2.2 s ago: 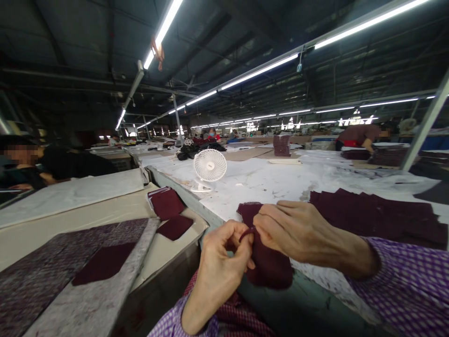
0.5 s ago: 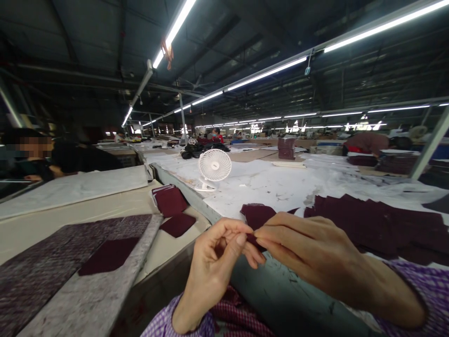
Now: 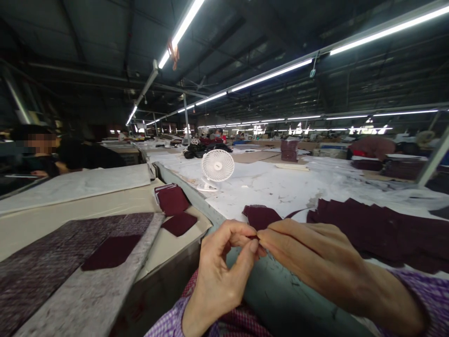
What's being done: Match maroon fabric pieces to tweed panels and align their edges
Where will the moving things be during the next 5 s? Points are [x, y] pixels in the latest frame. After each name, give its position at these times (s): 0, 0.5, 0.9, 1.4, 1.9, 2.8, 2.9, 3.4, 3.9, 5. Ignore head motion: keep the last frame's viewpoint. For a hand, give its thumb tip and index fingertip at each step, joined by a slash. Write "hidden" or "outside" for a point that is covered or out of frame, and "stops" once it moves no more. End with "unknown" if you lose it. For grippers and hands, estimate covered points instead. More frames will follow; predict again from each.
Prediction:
maroon fabric piece: [255, 240] [261, 247] [267, 256] [262, 251] [268, 255] [368, 221] [368, 221] hidden hidden hidden
maroon fabric piece: [261, 216] [261, 216] [261, 216] [261, 216] [261, 216] [261, 216] [261, 216] [268, 214] [315, 177] hidden
maroon fabric piece with tweed edge: hidden hidden hidden hidden hidden hidden hidden [274, 225] [274, 225] [271, 251]
left hand: [255, 240]/[256, 238] [256, 239]/[259, 246] [259, 237]/[254, 235] [257, 233]/[255, 238] [256, 236]/[256, 238] [265, 239]/[266, 235] [261, 233]/[264, 236] [243, 218]/[246, 221] [262, 228]/[265, 229] [250, 220]/[246, 210]
right hand: [276, 253]/[267, 253] [270, 238]/[268, 253] [266, 230]/[267, 248] [270, 230]/[258, 235] [269, 235]/[267, 246] [368, 192]/[368, 193] [348, 192]/[343, 189] [271, 214]/[276, 219] [319, 171]/[323, 178] [281, 234]/[267, 206]

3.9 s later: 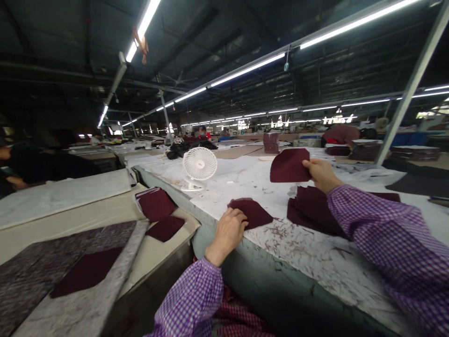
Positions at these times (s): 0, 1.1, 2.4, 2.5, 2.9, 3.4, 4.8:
maroon fabric piece with tweed edge: [251, 213] [252, 242] [261, 237] [261, 236] [261, 235] [262, 237] [253, 235]
left hand: [247, 221]/[249, 220] [232, 215]/[229, 205] [253, 213]/[259, 210] [253, 212]/[258, 209] [253, 212]/[258, 208] [253, 213]/[259, 214] [249, 204]/[254, 204]
right hand: [294, 160]/[298, 166] [262, 224]/[249, 199] [272, 214]/[262, 215] [271, 214]/[263, 215] [270, 213]/[262, 214] [271, 215]/[262, 214] [267, 199]/[256, 197]

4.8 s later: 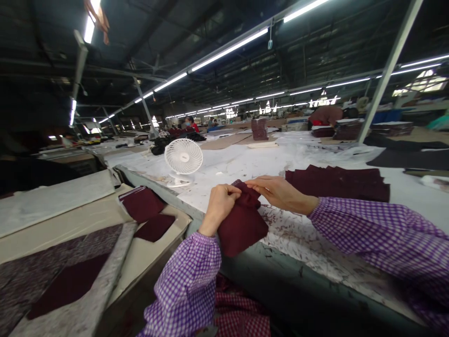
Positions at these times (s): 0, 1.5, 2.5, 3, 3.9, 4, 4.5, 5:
maroon fabric piece with tweed edge: [242, 226] [256, 226] [256, 226] [254, 228] [254, 229] [253, 229] [254, 230] [253, 226]
left hand: [238, 194]/[243, 193] [247, 204]/[250, 203] [236, 209]/[243, 211] [232, 211]/[235, 210] [220, 216]/[222, 215] [221, 216]/[224, 217] [215, 214]/[219, 216] [225, 221]/[221, 218]
right hand: [255, 188]/[244, 186] [257, 200]/[249, 204] [262, 205]/[248, 206] [258, 206]/[241, 209] [255, 207]/[234, 212] [255, 207]/[232, 212] [245, 207]/[226, 213] [244, 209]/[232, 203]

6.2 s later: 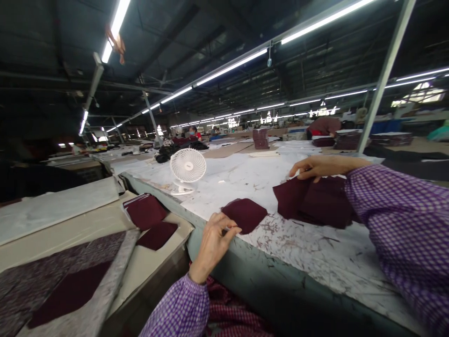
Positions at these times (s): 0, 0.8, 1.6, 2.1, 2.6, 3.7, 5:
maroon fabric piece: [245, 214] [243, 216] [248, 211] [249, 195] [276, 171] hidden hidden
maroon fabric piece with tweed edge: hidden hidden hidden [241, 219] [241, 219] [226, 228] [255, 245]
left hand: [241, 228]/[239, 230] [237, 213]/[238, 221] [237, 219]/[240, 214] [229, 222]/[226, 224] [243, 220]/[243, 212] [213, 221]/[204, 204] [250, 215]/[256, 215]
right hand: [298, 178]/[292, 180] [246, 219]/[247, 220] [244, 204]/[248, 209] [255, 181]/[256, 186] [286, 157]/[284, 160] [237, 199]/[234, 190] [260, 218]/[249, 204]

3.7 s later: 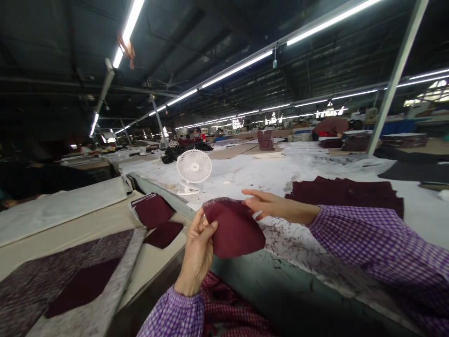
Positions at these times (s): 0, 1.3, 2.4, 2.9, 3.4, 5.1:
maroon fabric piece with tweed edge: [234, 227] [262, 246] [263, 245] [262, 245] [257, 246] [303, 197]
left hand: [220, 221]/[211, 204] [257, 216]/[263, 216] [257, 218]/[264, 221] [247, 221]/[252, 221] [234, 225]/[238, 226] [235, 228]/[240, 230]
right hand: [244, 200]/[241, 191] [267, 219]/[255, 205] [271, 216]/[267, 219] [270, 221]/[257, 223] [269, 223]/[251, 224] [315, 182]/[305, 185]

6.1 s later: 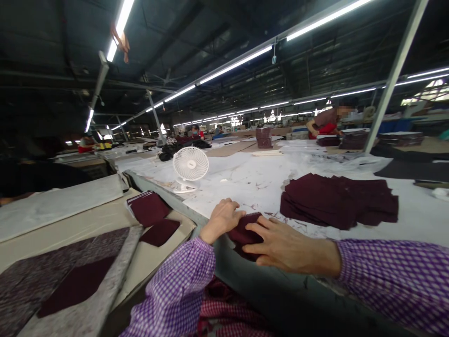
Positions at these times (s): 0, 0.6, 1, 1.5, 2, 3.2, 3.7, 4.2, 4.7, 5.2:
maroon fabric piece with tweed edge: [249, 233] [255, 231] [256, 230] [256, 231] [256, 230] [251, 228] [247, 229] [255, 221] [256, 224] [248, 226]
left hand: [243, 211]/[240, 209] [252, 212]/[255, 211] [252, 213]/[258, 211] [252, 212]/[257, 216] [250, 213]/[256, 215] [238, 215]/[242, 220] [236, 216]/[238, 223] [242, 212]/[248, 216] [245, 214]/[248, 221] [237, 218]/[241, 218]
right hand: [256, 262]/[244, 252] [259, 224]/[254, 225] [269, 217]/[263, 220] [268, 214]/[255, 211] [269, 216]/[256, 214] [264, 217]/[254, 216] [263, 213]/[251, 215] [261, 202]/[250, 202] [268, 215]/[254, 217] [259, 217]/[244, 217]

